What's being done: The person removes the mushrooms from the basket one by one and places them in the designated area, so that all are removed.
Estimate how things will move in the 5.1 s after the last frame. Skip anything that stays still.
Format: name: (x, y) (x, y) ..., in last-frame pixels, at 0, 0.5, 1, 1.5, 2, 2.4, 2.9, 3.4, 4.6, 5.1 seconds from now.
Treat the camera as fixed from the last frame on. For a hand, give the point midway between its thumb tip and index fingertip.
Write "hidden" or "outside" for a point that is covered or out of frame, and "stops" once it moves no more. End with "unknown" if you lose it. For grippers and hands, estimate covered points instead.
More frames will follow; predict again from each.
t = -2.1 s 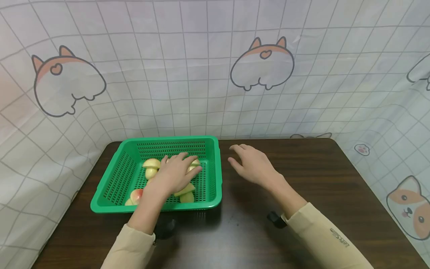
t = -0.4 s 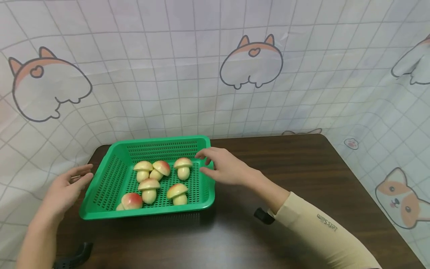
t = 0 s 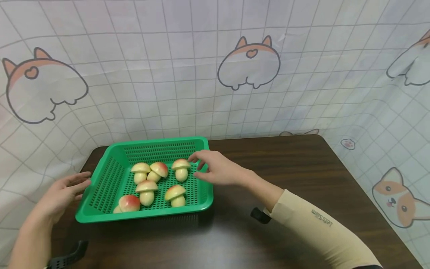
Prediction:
yellow toy mushroom with red-tipped cap: (176, 195) (176, 195) (176, 195) (176, 195) (175, 196) (175, 197) (174, 196) (172, 195) (192, 167) (208, 162)
right hand: (193, 167) (185, 176) (176, 183) (174, 187) (172, 191) (173, 193) (173, 192) (172, 189) (190, 161) (207, 156)

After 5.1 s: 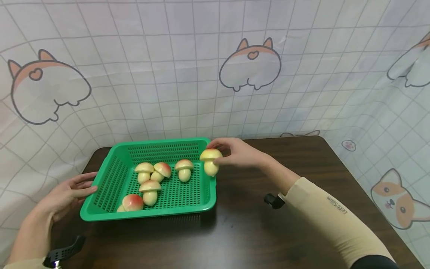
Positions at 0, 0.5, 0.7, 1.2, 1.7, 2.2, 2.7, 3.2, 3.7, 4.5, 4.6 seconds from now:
yellow toy mushroom with red-tipped cap: (211, 161) (226, 159) (231, 159) stops
right hand: (209, 156) (225, 153) (229, 153) (233, 156) (232, 157) (232, 156) (234, 157) (230, 150) (214, 146) (190, 154) (188, 156)

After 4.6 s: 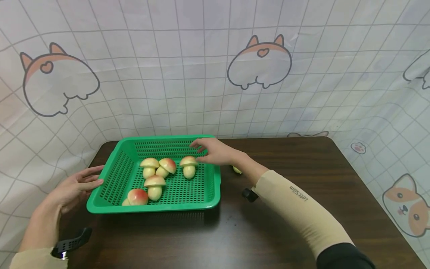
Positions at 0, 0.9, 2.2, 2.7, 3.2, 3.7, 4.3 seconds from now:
yellow toy mushroom with red-tipped cap: (189, 167) (188, 167) (185, 169) (184, 164) (190, 162) (206, 161) (224, 157)
right hand: (193, 153) (185, 159) (183, 163) (183, 159) (190, 156) (205, 155) (224, 152)

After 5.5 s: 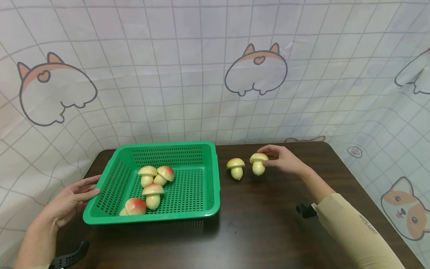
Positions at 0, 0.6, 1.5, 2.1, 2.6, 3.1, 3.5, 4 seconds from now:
right hand: (257, 157) (258, 160) (258, 159) (259, 152) (241, 142) (217, 145) (201, 151) (178, 158)

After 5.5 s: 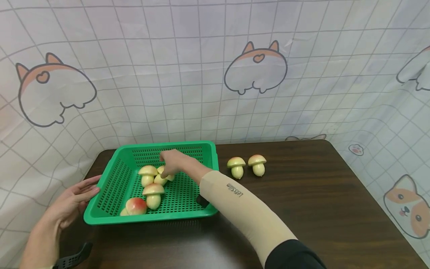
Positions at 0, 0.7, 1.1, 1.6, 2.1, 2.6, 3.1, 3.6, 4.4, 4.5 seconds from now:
yellow toy mushroom with red-tipped cap: (163, 176) (162, 175) (163, 175) (165, 175) (162, 168) (166, 158) (181, 152) (210, 146) (252, 146) (259, 148)
right hand: (163, 167) (163, 171) (165, 169) (165, 168) (164, 161) (167, 152) (181, 147) (210, 141) (251, 142) (258, 144)

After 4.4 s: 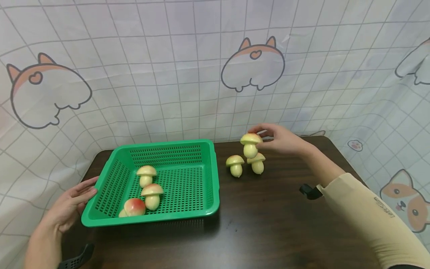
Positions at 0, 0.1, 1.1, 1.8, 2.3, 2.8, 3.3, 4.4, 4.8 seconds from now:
yellow toy mushroom with red-tipped cap: (251, 144) (257, 146) (277, 157) stops
right hand: (250, 140) (256, 142) (274, 152) (273, 156) (276, 154) (275, 143) (259, 136) (208, 146) (186, 157)

